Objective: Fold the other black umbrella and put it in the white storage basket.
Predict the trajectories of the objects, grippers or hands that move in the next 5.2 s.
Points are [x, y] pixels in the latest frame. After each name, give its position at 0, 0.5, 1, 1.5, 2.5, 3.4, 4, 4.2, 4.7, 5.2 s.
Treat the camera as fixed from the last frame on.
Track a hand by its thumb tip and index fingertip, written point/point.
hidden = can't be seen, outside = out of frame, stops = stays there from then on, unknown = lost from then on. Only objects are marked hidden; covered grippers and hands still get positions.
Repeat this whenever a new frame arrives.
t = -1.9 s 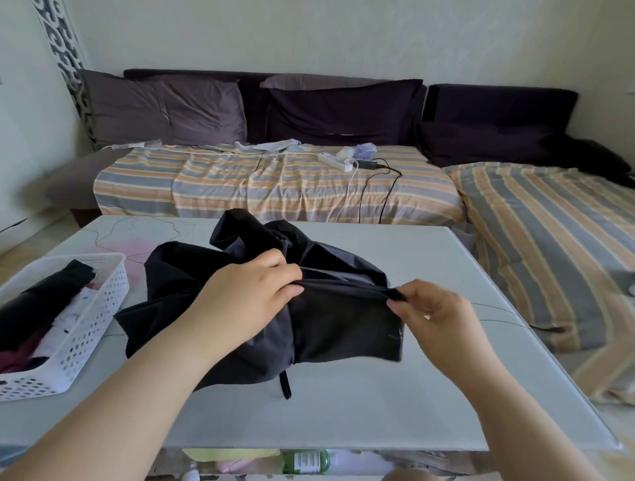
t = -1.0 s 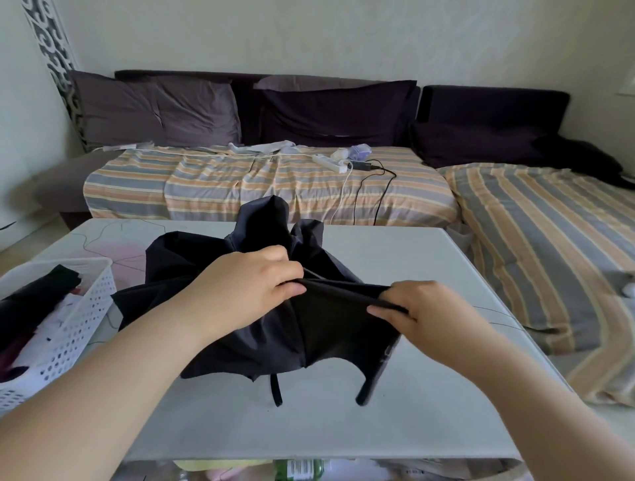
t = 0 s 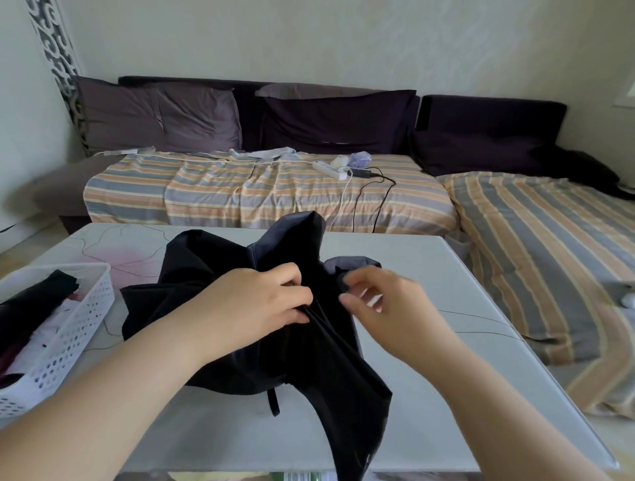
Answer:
black folding umbrella: [288, 329] [285, 323] [296, 327] [303, 329] [301, 324] [303, 343] [304, 341] [302, 344] [310, 349] [313, 350]
left hand: [306, 317]/[301, 312] [310, 346]/[305, 297] [313, 331]/[318, 305] [321, 341]/[325, 304] [297, 298]/[296, 304] [308, 332]/[311, 333] [305, 322]/[306, 325] [305, 326]/[308, 330] [308, 337]/[313, 335] [307, 336]/[314, 336]
right hand: [339, 295]/[339, 282] [321, 305]/[316, 295] [336, 313]/[336, 308] [328, 339]/[308, 333] [382, 324]/[390, 332] [390, 340]/[399, 341] [382, 381]/[398, 378] [407, 374]/[426, 383] [335, 336]/[307, 316] [345, 344]/[323, 322]

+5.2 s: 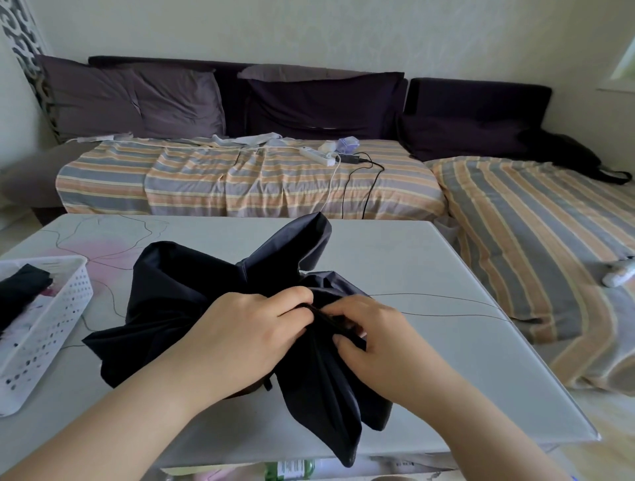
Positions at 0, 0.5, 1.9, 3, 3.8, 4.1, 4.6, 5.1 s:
black folding umbrella: [303, 339] [293, 321] [274, 320] [256, 316] [263, 313] [268, 321] [267, 334] [271, 335]
left hand: [296, 326]/[304, 325] [289, 306]/[292, 312] [267, 309]/[275, 310] [237, 309]/[250, 298] [258, 306]/[261, 291] [263, 308]/[264, 294] [273, 317]/[279, 289] [278, 316]/[286, 315]
right hand: [336, 332]/[312, 310] [401, 321]/[381, 325] [316, 328]/[309, 317] [342, 312]/[328, 310] [335, 282]/[344, 295] [287, 317]/[291, 298] [280, 313]/[269, 298] [296, 320]/[276, 314]

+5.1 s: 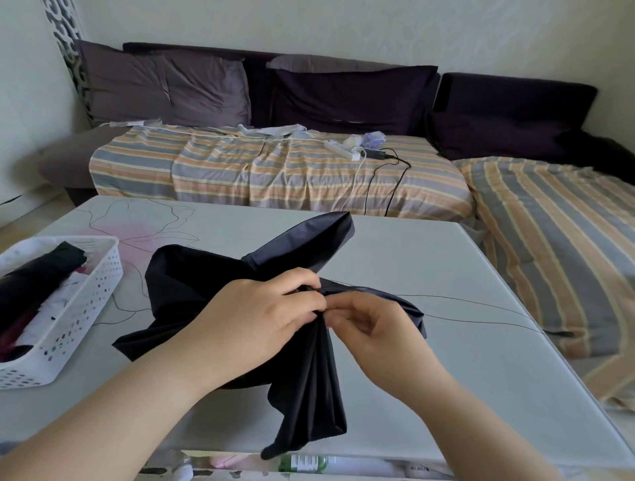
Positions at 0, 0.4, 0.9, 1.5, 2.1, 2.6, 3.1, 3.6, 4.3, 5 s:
black folding umbrella: [306, 329] [310, 327] [307, 319] [281, 329] [287, 347] [294, 353] [298, 354] [296, 361] [269, 385] [270, 384]
left hand: [315, 311]/[321, 310] [309, 318]/[309, 310] [297, 307]/[303, 308] [268, 311]/[285, 315] [273, 328]/[282, 338] [275, 338]/[285, 350] [286, 343]/[293, 349] [287, 342]/[298, 352] [303, 330]/[322, 326] [275, 365]/[307, 350]
right hand: [331, 317]/[313, 308] [382, 325]/[381, 303] [341, 311]/[350, 309] [326, 334]/[332, 328] [425, 338]/[458, 331] [451, 327]/[480, 352] [408, 333]/[415, 337] [350, 390]/[334, 324] [253, 462]/[302, 328] [305, 320]/[308, 230]

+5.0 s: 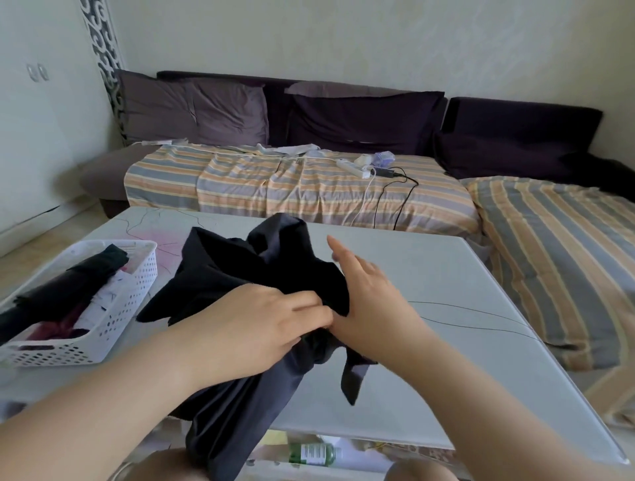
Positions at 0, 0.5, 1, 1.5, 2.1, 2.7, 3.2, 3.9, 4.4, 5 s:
black folding umbrella: [293, 352] [288, 316] [287, 323] [280, 314] [278, 318] [283, 318] [289, 321] [283, 322] [284, 326] [293, 313]
left hand: [296, 339]/[322, 325] [287, 328]/[304, 271] [286, 314]/[311, 288] [275, 297]/[295, 274] [250, 313]/[275, 311] [259, 309]/[280, 312] [268, 312]/[287, 314] [259, 310]/[280, 314] [284, 297]/[303, 282] [304, 322]/[314, 299]
right hand: [320, 304]/[324, 234] [331, 310]/[300, 286] [349, 315]/[343, 306] [385, 304]/[388, 308] [383, 311]/[379, 321] [404, 303]/[418, 294] [352, 331]/[331, 312] [382, 331]/[371, 295] [301, 383]/[334, 384] [208, 375]/[209, 371]

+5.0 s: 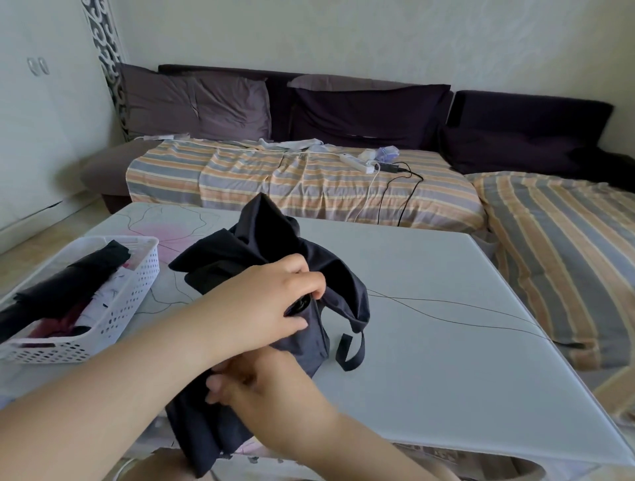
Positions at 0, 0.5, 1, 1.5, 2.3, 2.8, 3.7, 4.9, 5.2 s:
black folding umbrella: [298, 312] [289, 322] [282, 307] [286, 311] [300, 326] [302, 332] [319, 315] [311, 316] [303, 307]
left hand: [310, 322]/[319, 298] [281, 333]/[312, 301] [290, 335]/[265, 238] [293, 314]/[301, 267] [287, 312]/[327, 290] [319, 319]/[337, 284] [328, 282]/[326, 277] [322, 277]/[333, 272] [315, 271]/[322, 264]
right hand: [210, 377]/[212, 372] [322, 308]/[330, 252] [331, 298]/[341, 306] [322, 300]/[322, 304] [314, 302]/[316, 304] [322, 307]/[321, 304] [405, 303]/[413, 307] [390, 312]/[389, 316] [387, 306]/[395, 315]

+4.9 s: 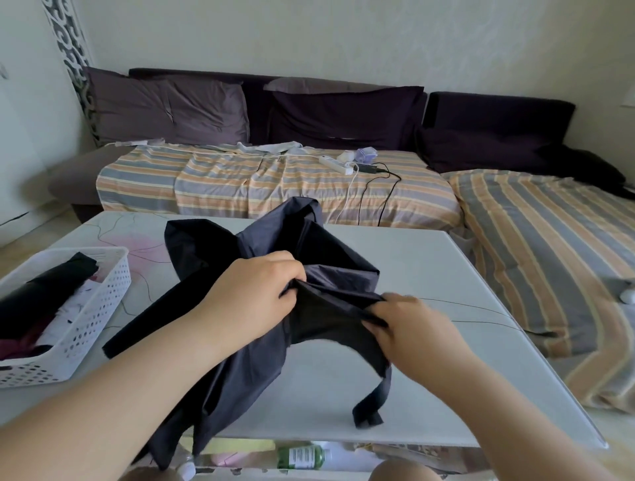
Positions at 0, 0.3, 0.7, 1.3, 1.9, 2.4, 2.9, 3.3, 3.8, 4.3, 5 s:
black folding umbrella: [283, 322] [273, 313] [274, 314] [270, 323] [279, 314] [276, 315] [275, 316] [268, 322] [264, 321] [266, 326] [260, 318]
left hand: [292, 282]/[303, 276] [285, 275]/[292, 269] [288, 275]/[291, 269] [273, 277]/[297, 279] [284, 297]/[296, 285] [285, 321]/[295, 282] [283, 330]/[291, 279] [276, 302]/[292, 277] [263, 292]/[288, 273] [283, 304]/[299, 267] [268, 273]/[275, 269]
right hand: [362, 314]/[362, 317] [357, 308]/[366, 316] [372, 301]/[375, 302] [273, 374]/[323, 379] [209, 371]/[201, 362] [329, 257]/[333, 250] [304, 297]/[294, 282] [358, 313]/[334, 296] [368, 302]/[363, 295] [298, 295]/[298, 290] [352, 304]/[364, 271]

